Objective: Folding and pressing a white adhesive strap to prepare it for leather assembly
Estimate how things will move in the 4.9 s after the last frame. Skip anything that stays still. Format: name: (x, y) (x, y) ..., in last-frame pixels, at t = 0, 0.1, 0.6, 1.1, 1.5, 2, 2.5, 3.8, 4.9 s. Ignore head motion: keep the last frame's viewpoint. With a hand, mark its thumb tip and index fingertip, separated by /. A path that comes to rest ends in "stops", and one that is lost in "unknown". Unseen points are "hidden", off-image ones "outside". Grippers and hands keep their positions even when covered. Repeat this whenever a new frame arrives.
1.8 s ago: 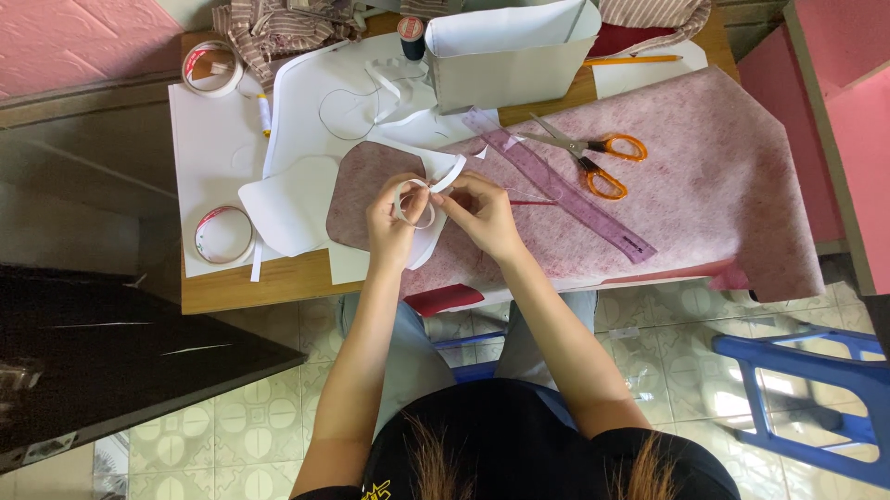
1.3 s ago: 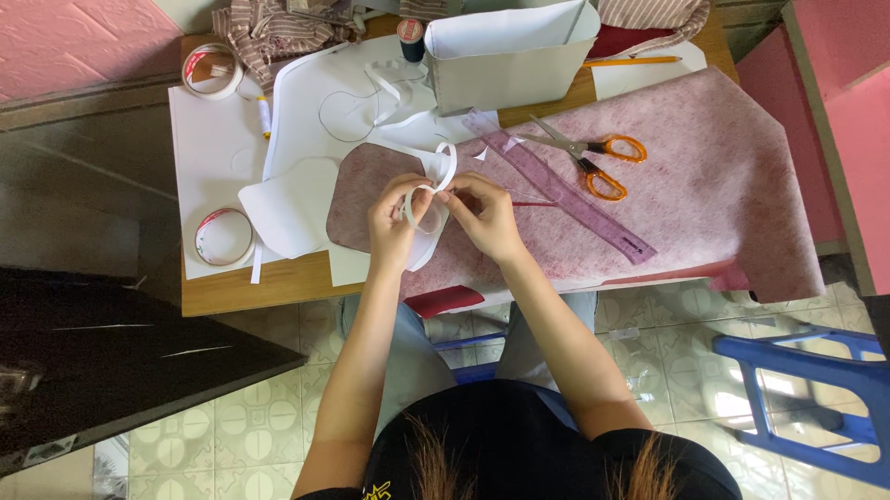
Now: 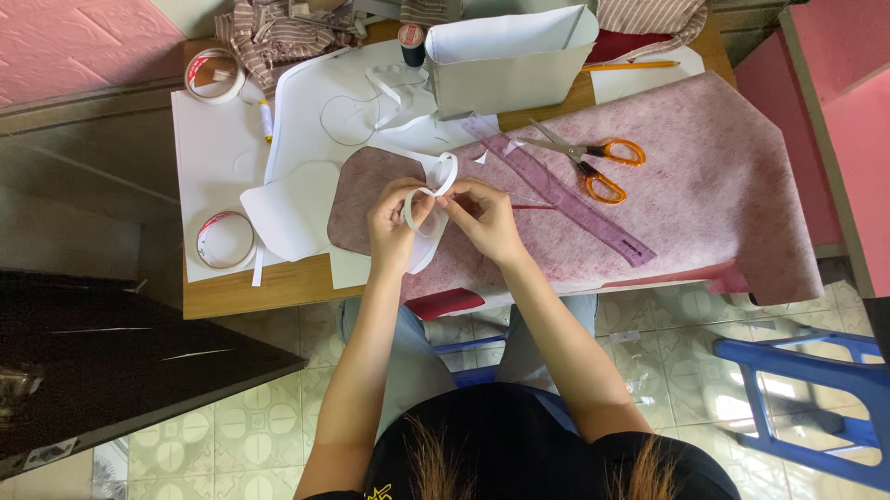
white adhesive strap: (432, 193) (433, 193) (431, 193) (432, 196) (435, 194) (437, 193) (440, 193) (450, 233) (449, 237)
left hand: (435, 195)/(429, 192) (434, 195)/(428, 192) (432, 195)/(428, 194) (434, 197)/(429, 195) (433, 198)/(431, 194) (437, 200)/(434, 195) (438, 197)/(435, 192) (440, 244)/(440, 236) (438, 241)/(444, 240)
right hand: (436, 200)/(438, 196) (435, 202)/(438, 196) (435, 201)/(435, 192) (436, 204)/(437, 194) (438, 197)/(441, 199) (439, 197)/(439, 199) (442, 195)/(442, 200) (453, 237)/(453, 243) (454, 241)/(451, 242)

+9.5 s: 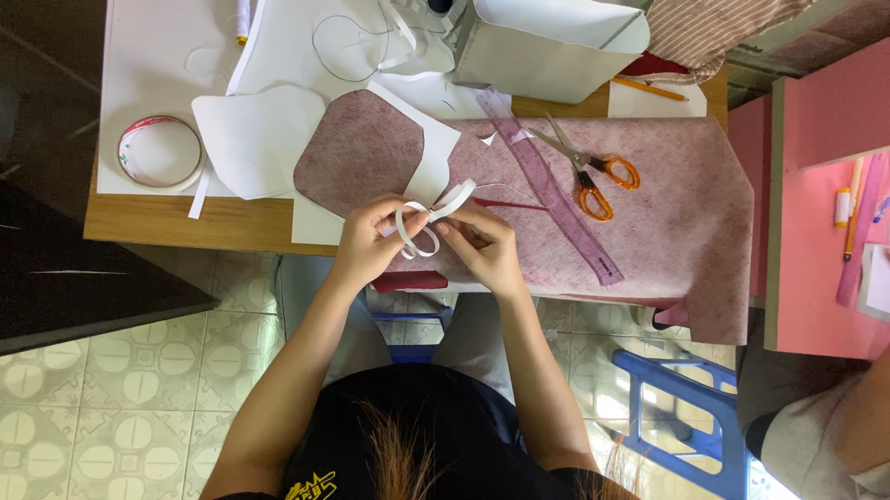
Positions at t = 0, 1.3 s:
right hand: (432, 228)/(433, 213) (450, 220)/(435, 209)

